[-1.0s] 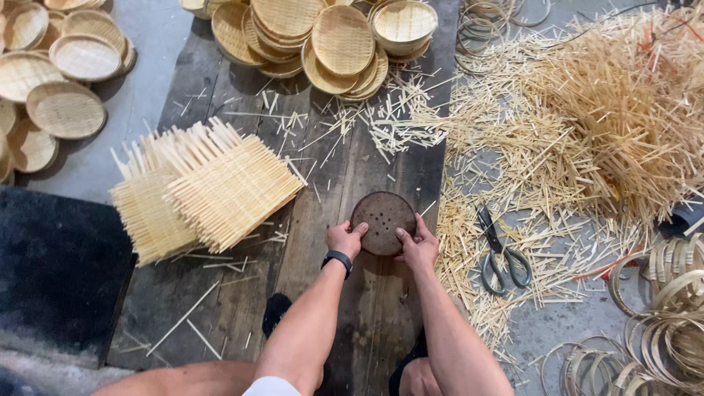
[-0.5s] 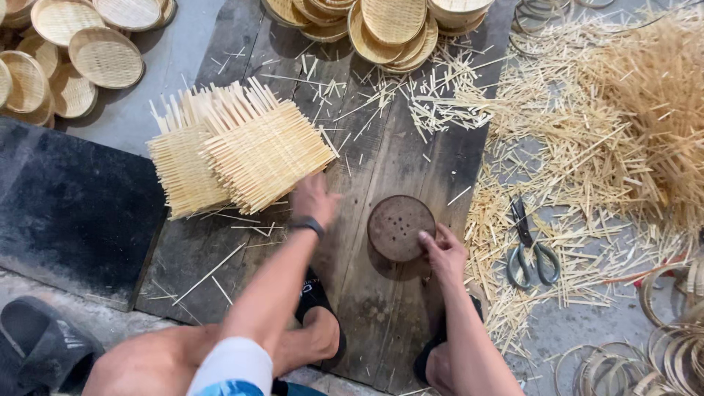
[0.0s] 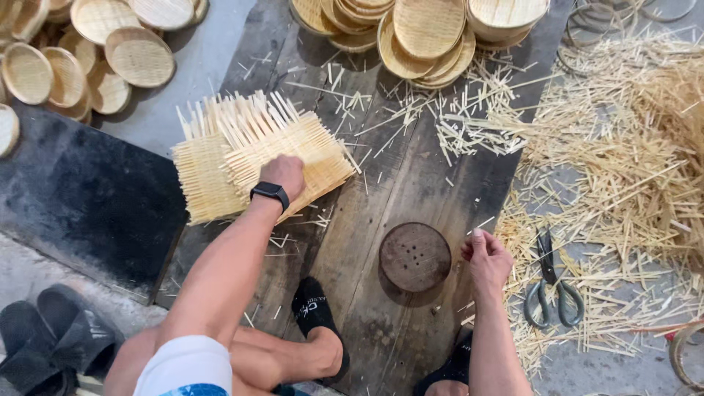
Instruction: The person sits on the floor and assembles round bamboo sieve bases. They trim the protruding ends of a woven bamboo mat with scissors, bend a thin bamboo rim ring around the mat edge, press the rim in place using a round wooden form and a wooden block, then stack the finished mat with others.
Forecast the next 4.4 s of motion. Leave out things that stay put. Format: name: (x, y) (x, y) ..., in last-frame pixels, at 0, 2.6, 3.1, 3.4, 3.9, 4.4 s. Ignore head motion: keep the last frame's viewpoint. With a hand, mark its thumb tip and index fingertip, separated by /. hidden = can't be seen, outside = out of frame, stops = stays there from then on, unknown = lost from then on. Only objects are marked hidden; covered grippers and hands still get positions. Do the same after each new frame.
woven bamboo mat: (292, 163) (401, 270) stops
thin bamboo rim ring: hidden hidden (589, 366) (585, 368) (503, 322) (424, 280)
right hand: (477, 233)/(473, 233) (557, 363)/(563, 360) (548, 360)/(553, 359) (560, 371)/(564, 377) outside/(544, 393) (513, 305)/(518, 280)

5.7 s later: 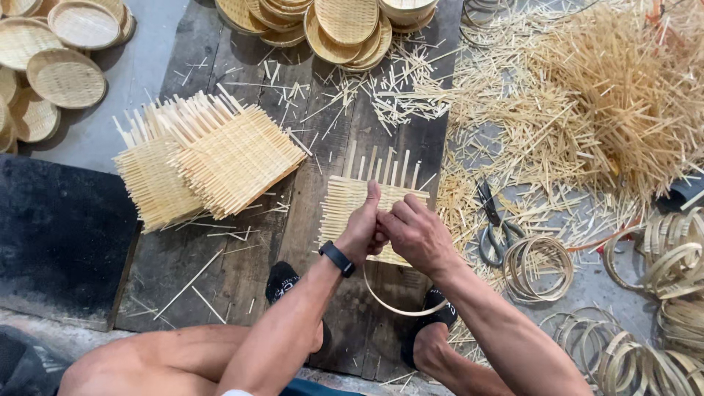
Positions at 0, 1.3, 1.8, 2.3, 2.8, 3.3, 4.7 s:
thin bamboo rim ring: (407, 273) (387, 242) (375, 221) (373, 227) (373, 228) (373, 226) (379, 227)
left hand: (370, 183)/(375, 225) (358, 193)/(356, 210) (343, 202)/(339, 200) (342, 216)/(338, 211) (343, 216)/(339, 213) (345, 213)/(342, 211) (374, 196)/(375, 197)
right hand: (388, 224)/(382, 219) (429, 198)/(433, 223) (409, 216)/(412, 213) (406, 225)/(411, 221) (405, 225)/(411, 222) (406, 225)/(409, 222) (365, 244)/(368, 215)

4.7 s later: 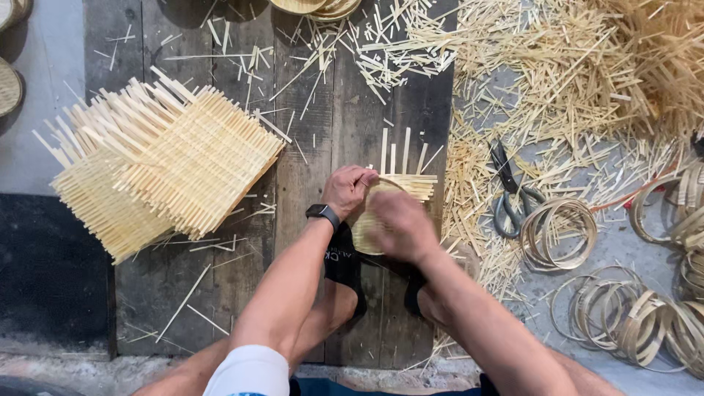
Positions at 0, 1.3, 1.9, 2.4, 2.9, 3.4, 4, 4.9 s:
round dark wooden form with block handle: hidden (392, 220) (399, 222) (396, 205) (396, 205) (407, 205) (406, 206) (416, 206)
woven bamboo mat: (385, 209) (393, 221) (402, 222) (400, 205) (400, 205) (409, 206) (408, 206) (417, 206)
thin bamboo rim ring: (382, 216) (393, 222) (401, 223) (398, 207) (398, 207) (408, 207) (407, 207) (416, 207)
large dark metal scissors: (512, 191) (512, 191) (523, 237) (526, 180) (486, 227) (481, 230) (455, 203) (466, 201)
left hand: (372, 175)/(373, 175) (381, 263)/(390, 256) (407, 248)/(401, 199) (457, 247)/(481, 242) (434, 243)/(440, 210) (414, 231)/(410, 190) (406, 230)/(412, 188) (417, 231)/(420, 188)
right hand: (368, 235)/(367, 200) (509, 228)/(510, 223) (515, 256)/(517, 248) (499, 194)/(504, 202) (472, 245)/(486, 247) (465, 243)/(480, 249) (467, 212)/(479, 205) (470, 208)/(487, 202)

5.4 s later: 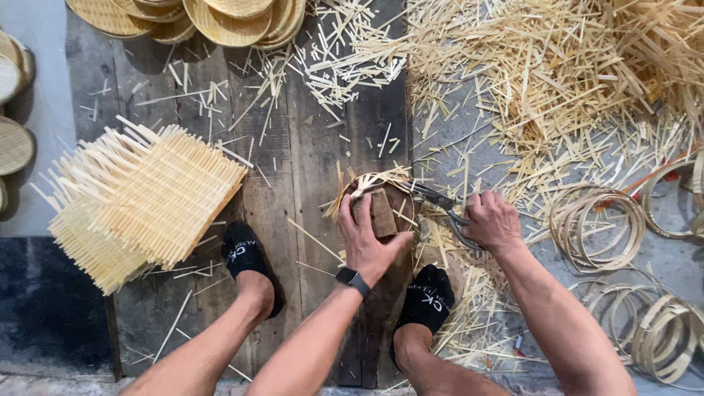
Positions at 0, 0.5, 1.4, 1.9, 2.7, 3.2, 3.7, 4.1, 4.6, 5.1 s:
round dark wooden form with block handle: (381, 213) (379, 212) (384, 216) (391, 221) (386, 219) (382, 217) (381, 219) (380, 221) (380, 224) (389, 229)
thin bamboo rim ring: (381, 215) (379, 213) (384, 216) (391, 222) (387, 219) (382, 217) (382, 218) (381, 221) (380, 223) (390, 225)
large dark metal scissors: (447, 206) (450, 212) (447, 202) (442, 210) (440, 205) (439, 205) (443, 203) (436, 204) (495, 190) (495, 190)
left hand: (405, 236)/(368, 194) (399, 230)/(372, 192) (385, 243)/(384, 196) (385, 247)/(389, 198) (393, 244)/(398, 199) (404, 239)/(388, 191) (391, 247)/(404, 206) (377, 252)/(407, 224) (368, 191)/(361, 187) (385, 189)/(379, 183)
right hand: (466, 211)/(477, 203) (452, 225)/(483, 212) (453, 217)/(483, 208) (451, 224)/(475, 209) (448, 218)/(468, 200) (454, 212)/(467, 202) (453, 210)/(475, 207) (456, 212)/(471, 210) (449, 220)/(454, 210) (415, 211)/(420, 206)

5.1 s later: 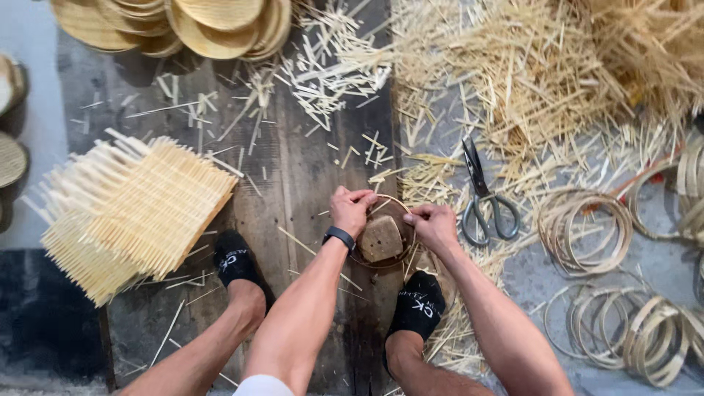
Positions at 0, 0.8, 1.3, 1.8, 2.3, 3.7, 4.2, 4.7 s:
round dark wooden form with block handle: (381, 234) (380, 228) (376, 227) (397, 234) (400, 238) (358, 213) hidden hidden
woven bamboo mat: hidden hidden hidden (388, 227) (350, 233) outside stops
thin bamboo rim ring: (382, 231) (377, 231) (374, 230) (388, 227) (350, 233) outside stops
woven bamboo mat: (161, 207) (161, 207) (161, 207) (161, 207) (161, 207) (157, 186) (361, 221) (362, 224)
left hand: (376, 196)/(370, 190) (351, 217)/(349, 211) (359, 240)/(362, 238) (381, 228)/(380, 213) (329, 202)/(329, 202) (187, 210)/(181, 209) (342, 269)/(351, 250) (321, 225)/(313, 214)
right hand: (406, 216)/(411, 211) (411, 237)/(408, 238) (400, 247)/(396, 246) (383, 241)/(397, 219) (419, 243)/(413, 218) (393, 225)/(387, 223) (413, 212)/(403, 207) (397, 225)/(400, 215)

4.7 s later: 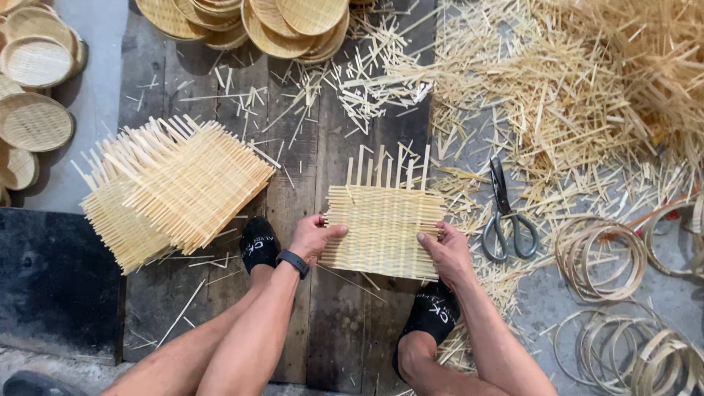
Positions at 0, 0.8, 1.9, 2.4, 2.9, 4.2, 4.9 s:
woven bamboo mat: (384, 231) (365, 238) (382, 230) stops
thin bamboo rim ring: hidden hidden (433, 259) (423, 303) (412, 236) (385, 228) (380, 225)
left hand: (346, 227)/(337, 217) (356, 275)/(359, 276) (408, 216)/(417, 221) (403, 202)/(404, 250) (355, 199)/(375, 203) (349, 217)/(347, 208) (346, 215)/(341, 209)
right hand: (419, 236)/(422, 227) (416, 244)/(424, 233) (452, 267)/(464, 243) (419, 256)/(411, 238) (480, 218)/(453, 219) (421, 221)/(427, 213) (417, 220)/(423, 214)

